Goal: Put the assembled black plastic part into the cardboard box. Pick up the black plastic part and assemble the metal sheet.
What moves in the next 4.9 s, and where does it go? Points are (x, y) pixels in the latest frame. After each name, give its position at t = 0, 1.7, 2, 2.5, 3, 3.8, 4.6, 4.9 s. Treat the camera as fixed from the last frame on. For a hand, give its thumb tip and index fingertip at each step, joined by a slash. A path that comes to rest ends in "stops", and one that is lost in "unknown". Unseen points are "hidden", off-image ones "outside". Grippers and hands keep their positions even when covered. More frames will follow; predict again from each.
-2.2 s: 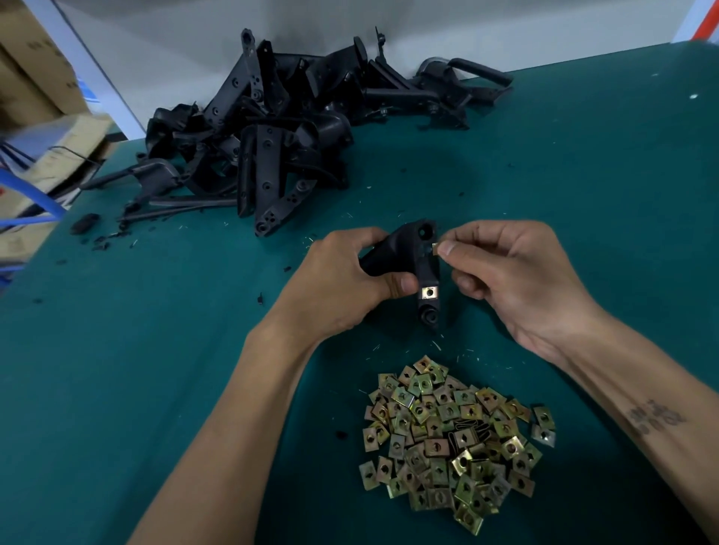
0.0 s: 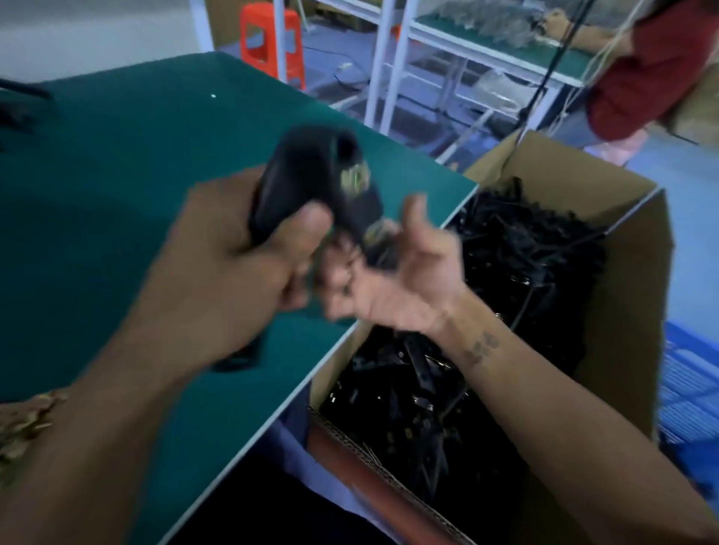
left hand: (300, 196)/(295, 223) outside outside outside outside outside outside outside
right hand: (365, 207)/(314, 234) outside outside outside outside outside outside outside

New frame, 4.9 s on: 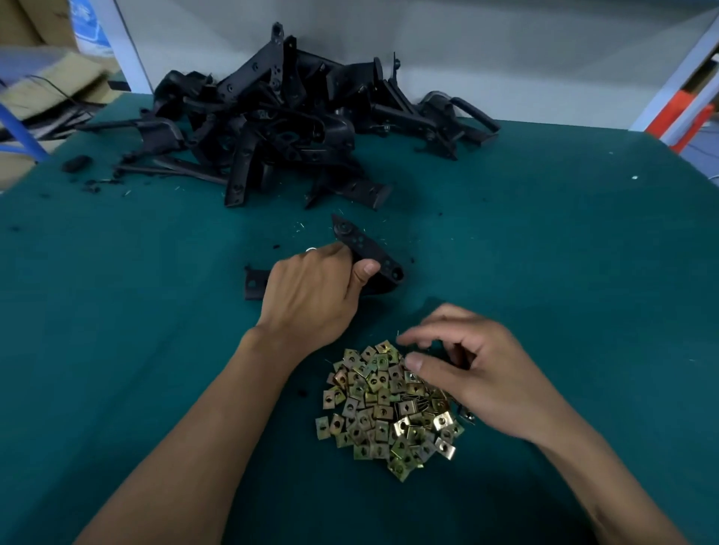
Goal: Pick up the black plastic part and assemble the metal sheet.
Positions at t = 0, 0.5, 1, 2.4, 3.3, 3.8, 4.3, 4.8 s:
black plastic part: (365, 254) (371, 247) (373, 247) (392, 258) (389, 255) (383, 252) (357, 227) (361, 231)
brass metal clip: hidden hidden hidden (431, 254) (413, 259) (401, 267) (376, 227) (384, 235)
left hand: (377, 256)/(340, 281) (388, 249)/(361, 262) (391, 252)/(359, 270) (398, 263)/(364, 276) (398, 259)/(367, 268) (393, 255)/(363, 271) (357, 225)/(329, 259) (365, 229)/(334, 262)
right hand: (406, 359)/(396, 344) (396, 348)/(403, 349) (412, 352)/(397, 328) (439, 256)/(432, 248) (418, 264)/(426, 255) (400, 267)/(411, 266) (386, 314)/(385, 318) (366, 333)/(372, 338)

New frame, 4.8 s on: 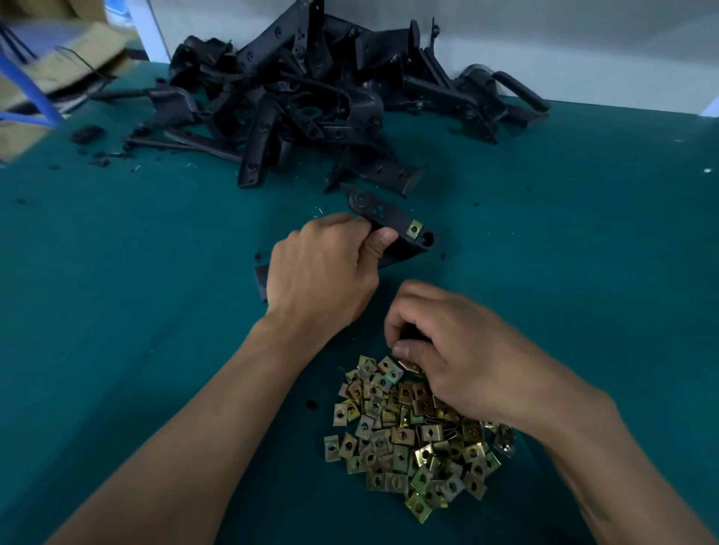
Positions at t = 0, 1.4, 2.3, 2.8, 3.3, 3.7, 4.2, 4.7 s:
black plastic part: (389, 222) (432, 275) (432, 277) (432, 273) (435, 274) (433, 273) (427, 273) (426, 275)
brass metal clip: (415, 228) (454, 295) (453, 296) (453, 293) (455, 294) (453, 295) stops
left hand: (392, 219)/(354, 256) (424, 261)/(385, 286) (422, 264)/(400, 279) (423, 260)/(395, 276) (427, 262)/(396, 280) (420, 264)/(388, 284) (406, 269)/(392, 281) (405, 268)/(391, 283)
right hand: (386, 340)/(393, 347) (470, 254)/(468, 226) (446, 249)/(456, 240) (444, 247)/(452, 239) (445, 242)/(451, 237) (444, 242)/(452, 238) (434, 247)/(444, 240) (436, 245)/(442, 239)

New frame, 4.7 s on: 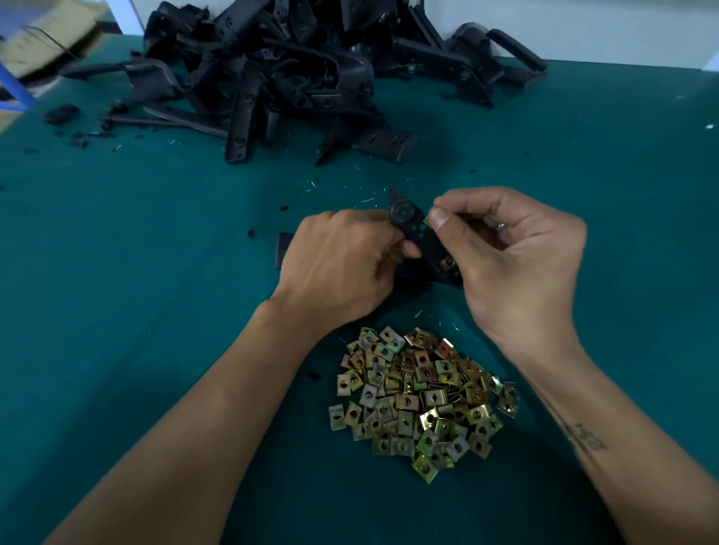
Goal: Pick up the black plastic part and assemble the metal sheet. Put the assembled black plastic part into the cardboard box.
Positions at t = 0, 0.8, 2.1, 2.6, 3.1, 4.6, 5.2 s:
black plastic part: (425, 243) (411, 221) (426, 240) (431, 243) (429, 227) outside hidden
brass metal clip: (447, 263) hidden (448, 259) (452, 264) (448, 238) hidden hidden
brass metal clip: (429, 220) (427, 208) (430, 218) (433, 222) (416, 207) hidden hidden
left hand: (402, 237)/(388, 253) (395, 231)/(380, 252) (382, 247)/(383, 262) (388, 252)/(388, 264) (392, 230)/(385, 246) outside (365, 180)/(387, 209)
right hand: (433, 210)/(440, 202) (421, 236)/(421, 197) (412, 263)/(451, 246) (418, 266)/(458, 247) (421, 250)/(427, 219) outside (446, 258)/(431, 240)

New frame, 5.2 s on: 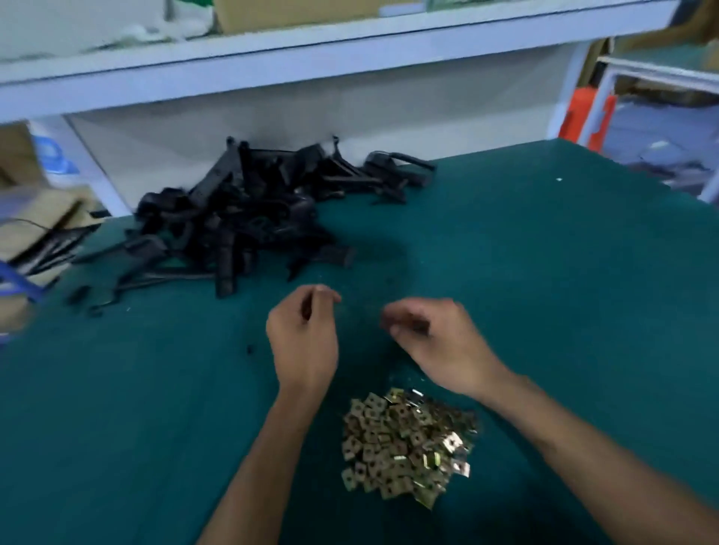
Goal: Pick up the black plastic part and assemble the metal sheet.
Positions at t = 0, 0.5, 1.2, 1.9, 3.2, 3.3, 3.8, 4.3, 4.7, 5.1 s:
black plastic part: (320, 253) (333, 240) (216, 223) (340, 305) (346, 302) (345, 300) (353, 301) (352, 301) (346, 301) (325, 289)
brass metal clip: hidden hidden hidden hidden (405, 318) (401, 303) (379, 298) (374, 299) (367, 307) (343, 285)
left hand: (322, 290)/(342, 306) (303, 288)/(319, 298) (225, 219)/(271, 226) (355, 306)/(316, 336) (357, 302)/(335, 321) (357, 303)/(335, 318) (360, 304)/(338, 318) (358, 304)/(336, 317) (356, 302)/(334, 317) (325, 286)/(308, 316)
right hand: (395, 327)/(380, 317) (363, 230)/(349, 234) (315, 334)/(309, 348) (383, 394)/(376, 379) (407, 324)/(398, 312) (404, 304)/(396, 293) (384, 300)/(382, 287) (375, 300)/(383, 298) (371, 306)/(376, 305) (379, 317)/(374, 319)

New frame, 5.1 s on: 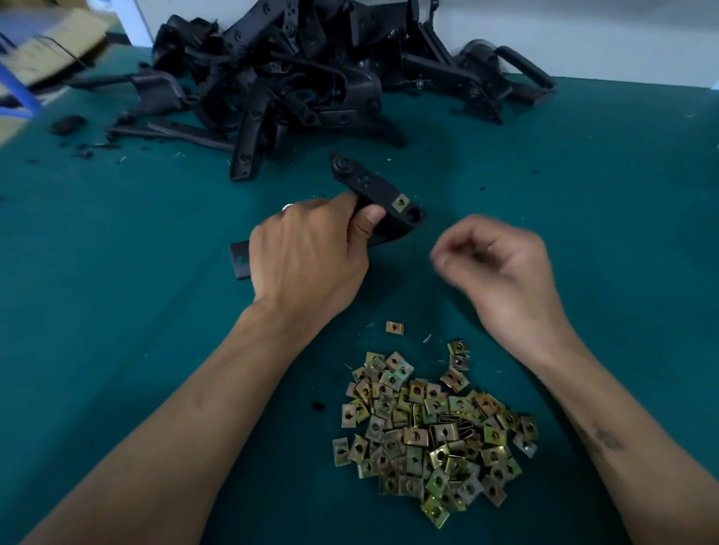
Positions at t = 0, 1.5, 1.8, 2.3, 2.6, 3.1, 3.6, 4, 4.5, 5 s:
black plastic part: (376, 200) (418, 245) (422, 249) (429, 254) (429, 253) (429, 252) (428, 255) (431, 257) stops
brass metal clip: (401, 202) (440, 267) (441, 273) (446, 279) (447, 278) (447, 278) (445, 282) (449, 284) (446, 280) (447, 290)
brass metal clip: (394, 328) (493, 206) (479, 217) (448, 231) (444, 228) (444, 229) (442, 236) (444, 232) (442, 233) (444, 242)
left hand: (376, 197)/(342, 231) (407, 228)/(369, 265) (411, 235)/(372, 269) (418, 239)/(376, 271) (423, 242)/(387, 261) (421, 240)/(383, 261) (421, 243)/(382, 263) (426, 245)/(390, 263) (424, 243)/(385, 264) (425, 249)/(386, 264)
right hand: (436, 261)/(430, 262) (496, 216)/(494, 204) (482, 232)/(485, 214) (448, 241)/(450, 220) (449, 229)/(446, 209) (445, 231)/(456, 219) (441, 239)/(446, 229) (447, 233)/(460, 229) (445, 234)/(450, 230) (451, 252)/(457, 247)

